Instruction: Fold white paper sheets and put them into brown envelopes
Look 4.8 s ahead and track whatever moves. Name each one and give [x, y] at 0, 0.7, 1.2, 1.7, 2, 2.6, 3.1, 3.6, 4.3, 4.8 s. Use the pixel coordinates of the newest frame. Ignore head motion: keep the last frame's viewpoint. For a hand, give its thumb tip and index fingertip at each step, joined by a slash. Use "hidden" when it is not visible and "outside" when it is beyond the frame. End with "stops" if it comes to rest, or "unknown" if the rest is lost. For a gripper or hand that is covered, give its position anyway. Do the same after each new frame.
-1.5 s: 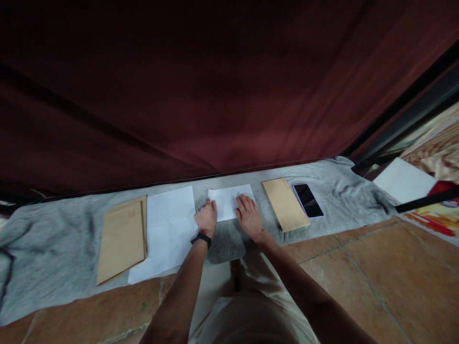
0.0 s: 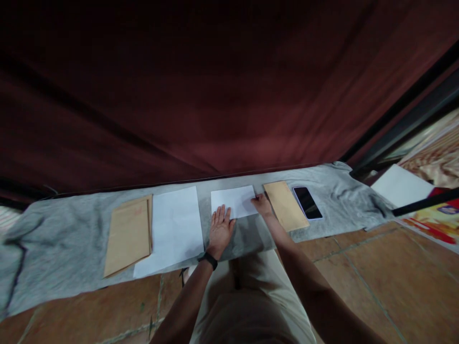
folded white paper sheet: [234, 204] [239, 214] stops
left hand: [233, 221]/[230, 209] [229, 225]/[223, 216] [219, 223]/[220, 213] [222, 225]/[225, 216] [228, 229]/[229, 219] [240, 247]/[242, 230] [239, 248]/[242, 231] [247, 228]/[248, 214] [233, 233]/[233, 219] [234, 250]/[233, 234]
right hand: [252, 201]/[252, 199] [243, 233]/[243, 237] [247, 229]/[242, 230] [235, 221]/[228, 213] [234, 221]/[228, 212] [229, 207]/[223, 200] [241, 215]/[238, 205] [249, 226]/[247, 214] [247, 234]/[243, 222] [250, 241]/[248, 227]

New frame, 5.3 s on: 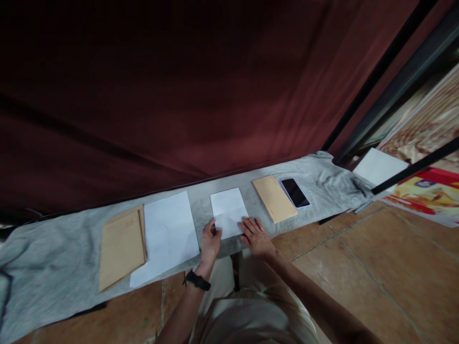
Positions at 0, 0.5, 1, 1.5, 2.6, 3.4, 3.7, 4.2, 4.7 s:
left hand: [219, 230]/[218, 221] [217, 233]/[219, 229] [238, 214]/[239, 204] [213, 243]/[225, 228] [215, 213]/[217, 220] [215, 210]/[216, 213] stops
right hand: [242, 238]/[238, 225] [245, 235]/[235, 230] [245, 237]/[236, 230] [247, 234]/[238, 230] [244, 210]/[243, 214] [242, 204]/[245, 207] stops

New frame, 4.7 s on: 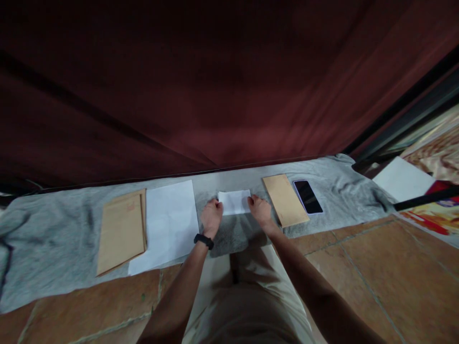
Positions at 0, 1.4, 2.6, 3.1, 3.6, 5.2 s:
left hand: [220, 205]/[220, 206] [237, 215]/[236, 203] [226, 213]/[220, 201] [234, 207]/[230, 196] [231, 219]/[237, 209] [220, 219]/[219, 212]
right hand: [250, 199]/[253, 202] [249, 199]/[253, 201] [247, 210]/[248, 198] [247, 210]/[248, 199] [240, 216]/[239, 206] [251, 215]/[252, 214]

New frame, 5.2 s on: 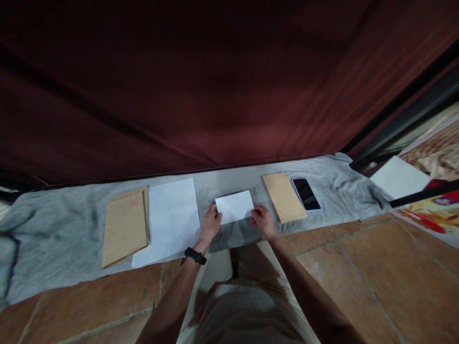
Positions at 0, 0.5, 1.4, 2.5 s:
left hand: [220, 215]/[220, 208] [247, 231]/[246, 216] [232, 240]/[226, 223] [236, 229]/[235, 218]
right hand: [250, 211]/[251, 210] [253, 213]/[253, 208] [248, 232]/[248, 216] [253, 213]/[251, 209]

